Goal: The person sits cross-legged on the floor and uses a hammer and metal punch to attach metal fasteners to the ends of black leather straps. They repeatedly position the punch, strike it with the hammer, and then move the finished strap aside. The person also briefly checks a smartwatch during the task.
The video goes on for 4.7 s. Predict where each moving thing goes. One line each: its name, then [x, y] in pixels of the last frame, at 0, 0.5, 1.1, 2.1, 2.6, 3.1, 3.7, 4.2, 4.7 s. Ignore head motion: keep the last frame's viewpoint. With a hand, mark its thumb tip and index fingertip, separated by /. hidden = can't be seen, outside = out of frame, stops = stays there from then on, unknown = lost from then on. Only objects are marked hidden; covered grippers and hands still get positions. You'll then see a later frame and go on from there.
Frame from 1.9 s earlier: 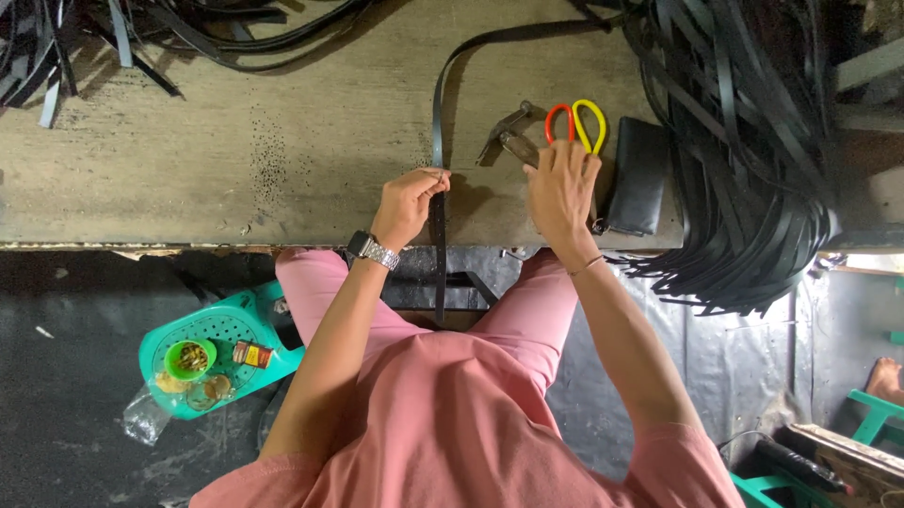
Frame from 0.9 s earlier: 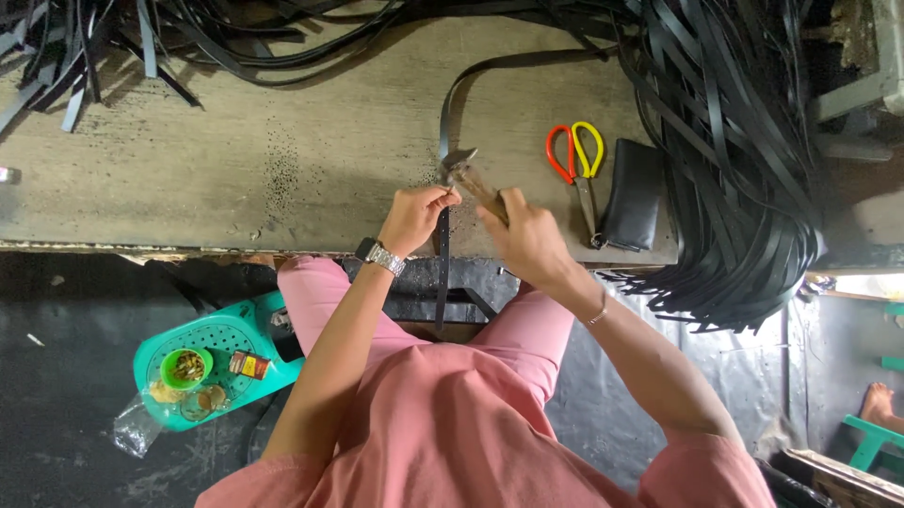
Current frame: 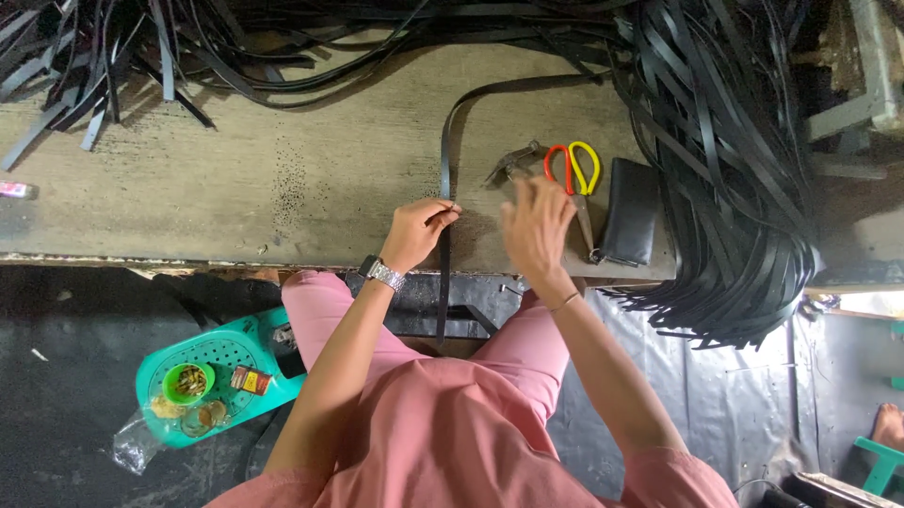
wooden-handled hammer: [523, 175] [523, 175] [523, 175] [523, 175] [527, 184] [487, 206] [617, 227] [533, 185] [535, 188]
thin metal punch: [453, 207] [436, 197] [430, 195] [441, 197] [449, 205] [452, 207] [455, 208] [456, 208] [431, 195]
left hand: [459, 212]/[454, 213] [447, 202]/[444, 207] [437, 193]/[440, 192] [446, 200]/[449, 209] [441, 209]/[450, 216] [449, 209]/[449, 220] [454, 215]/[454, 221] [459, 214]/[459, 214] [445, 196]/[444, 207]
right hand: [511, 202]/[519, 187] [447, 236]/[454, 208] [444, 241]/[451, 211] [445, 240]/[454, 212] [513, 205]/[536, 195] [481, 239]/[501, 236] [493, 235]/[516, 234] [532, 205]/[548, 191] [448, 228]/[458, 216]

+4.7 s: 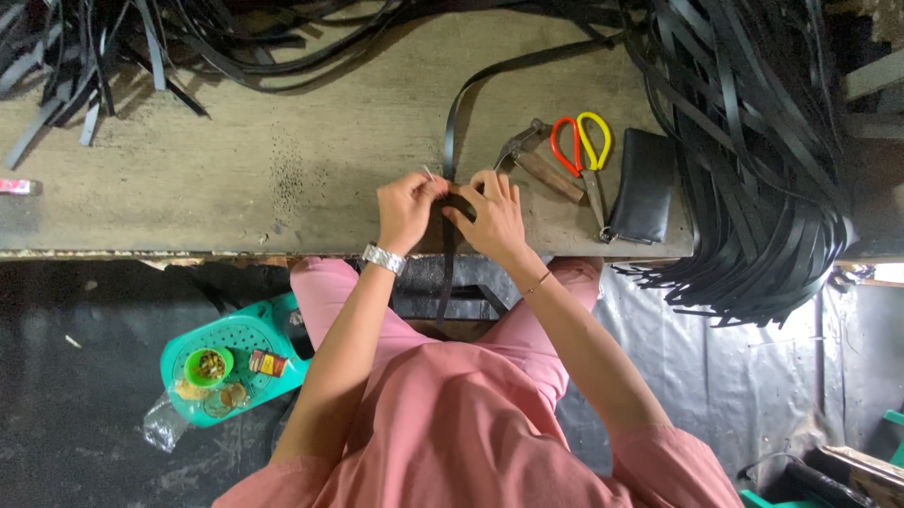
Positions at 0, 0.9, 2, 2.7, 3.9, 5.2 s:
wooden-handled hammer: [540, 167] [540, 167] [525, 166] [490, 195] [538, 155] [535, 157]
thin metal punch: [429, 176] [435, 177] [452, 186] [456, 186] [455, 187] [427, 173]
left hand: [444, 178]/[443, 189] [443, 180]/[445, 184] [452, 190]/[453, 197] [458, 192]/[457, 199] [456, 192]/[457, 194] [433, 170]/[429, 176]
right hand: [449, 210]/[459, 197] [444, 227]/[454, 193] [521, 185]/[543, 188] [487, 221]/[506, 219] [537, 178]/[553, 158] [444, 215]/[452, 187]

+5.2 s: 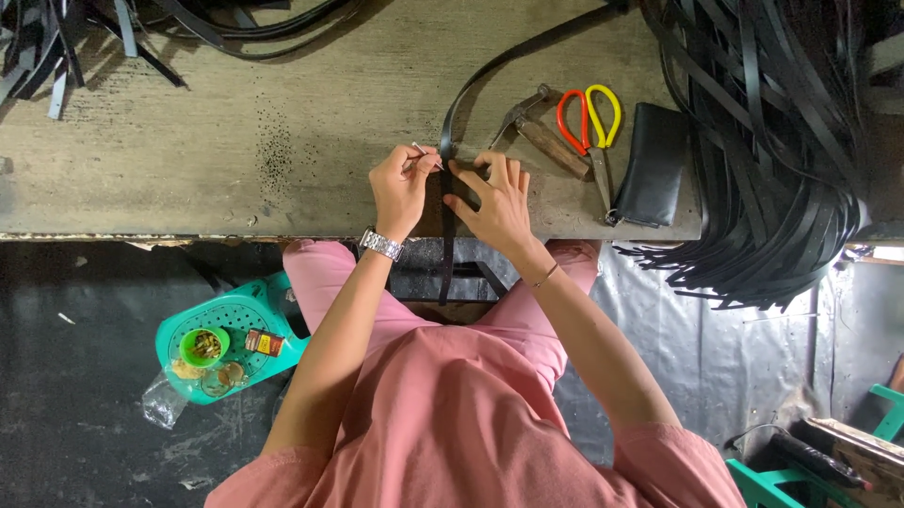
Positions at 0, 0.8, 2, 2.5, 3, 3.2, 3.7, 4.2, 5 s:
wooden-handled hammer: [542, 138] [542, 138] [541, 134] [487, 167] [488, 168] [508, 169] [614, 188] [710, 186] [537, 144]
thin metal punch: [427, 155] [429, 154] [445, 154] [451, 160] [456, 167] [454, 159] [455, 160] [454, 160] [445, 159]
left hand: [433, 152]/[429, 158] [436, 152]/[432, 158] [438, 159]/[450, 171] [441, 160]/[454, 171] [455, 168]/[462, 173] [453, 163]/[459, 175] [454, 164]/[459, 179] [452, 166]/[456, 177] [450, 163]/[451, 161]
right hand: [445, 200]/[453, 169] [445, 203]/[452, 170] [534, 154]/[557, 150] [488, 199]/[517, 196] [492, 201]/[519, 192] [498, 199]/[529, 203] [482, 201]/[511, 203] [624, 206]/[606, 185] [492, 178]/[498, 153]

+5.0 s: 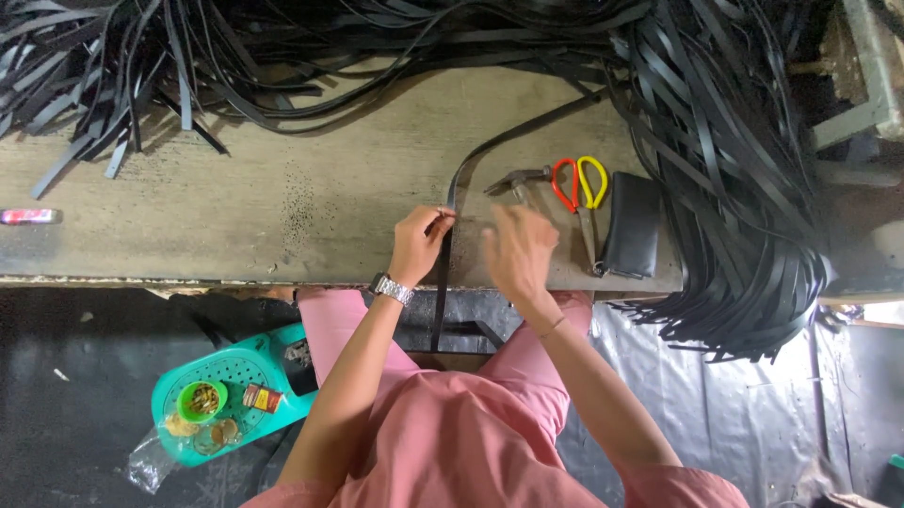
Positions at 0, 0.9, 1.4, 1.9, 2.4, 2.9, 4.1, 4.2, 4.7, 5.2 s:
thin metal punch: [448, 213] [392, 216] [353, 224] [362, 219] [365, 232] stops
black leather strap: [472, 157] [466, 159] [483, 159] [499, 160] [528, 169] [406, 110] hidden hidden hidden hidden
left hand: [452, 217]/[453, 216] [389, 205]/[398, 207] [357, 214]/[341, 200] [384, 220]/[380, 206] [476, 217]/[495, 230] [380, 136]/[392, 131] [273, 6]/[288, 22] [315, 88]/[328, 100] [360, 208]/[365, 205] [363, 211]/[371, 207]
right hand: [489, 231]/[494, 210] [445, 235]/[452, 228] [463, 226]/[458, 215] [471, 233]/[465, 213] [491, 263]/[477, 257] [545, 256]/[537, 252] [566, 55]/[578, 23] [546, 137]/[552, 116] [515, 283]/[514, 271] [515, 263]/[513, 263]

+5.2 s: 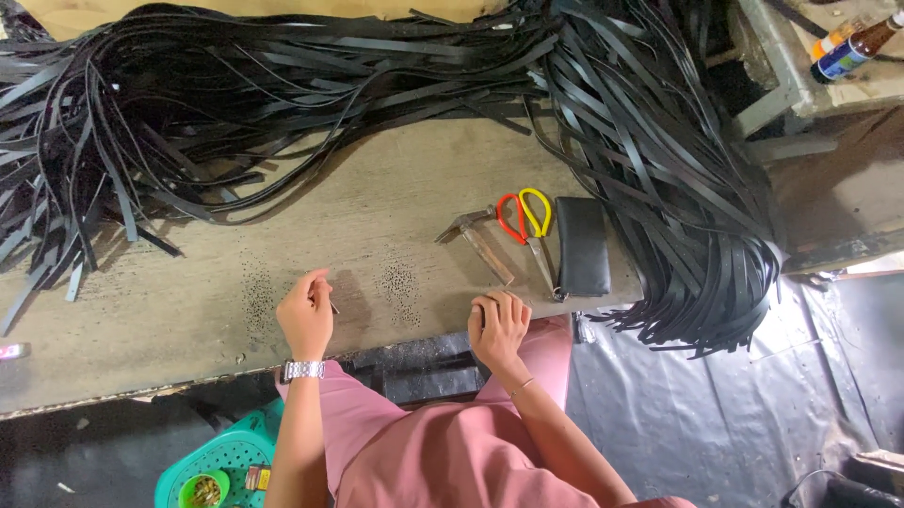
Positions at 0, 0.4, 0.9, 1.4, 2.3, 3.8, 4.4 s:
thin metal punch: [331, 303] [331, 303] [331, 303] [331, 303] [365, 266] [361, 263] [363, 258]
left hand: [321, 281]/[328, 275] [323, 281]/[329, 274] [324, 282]/[331, 273] [324, 281]/[331, 274] [371, 277]/[380, 270] [357, 280]/[364, 274] [379, 269]/[365, 254]
right hand: [476, 304]/[474, 303] [477, 304]/[474, 305] [480, 303]/[475, 304] [479, 303]/[476, 304] [478, 306]/[476, 305] [511, 331]/[506, 329] [500, 251]/[494, 249]

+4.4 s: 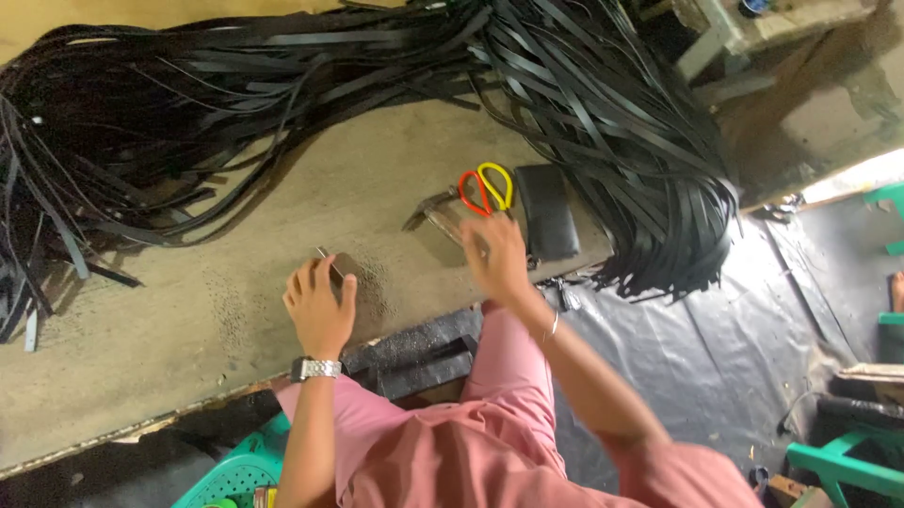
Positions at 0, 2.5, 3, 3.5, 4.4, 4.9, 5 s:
right hand: [466, 233]/[460, 232] [422, 43]/[417, 13] [423, 41]/[406, 18] [422, 45]/[398, 18] [396, 33]/[375, 18] [385, 26]/[358, 22] [386, 28]/[358, 28]

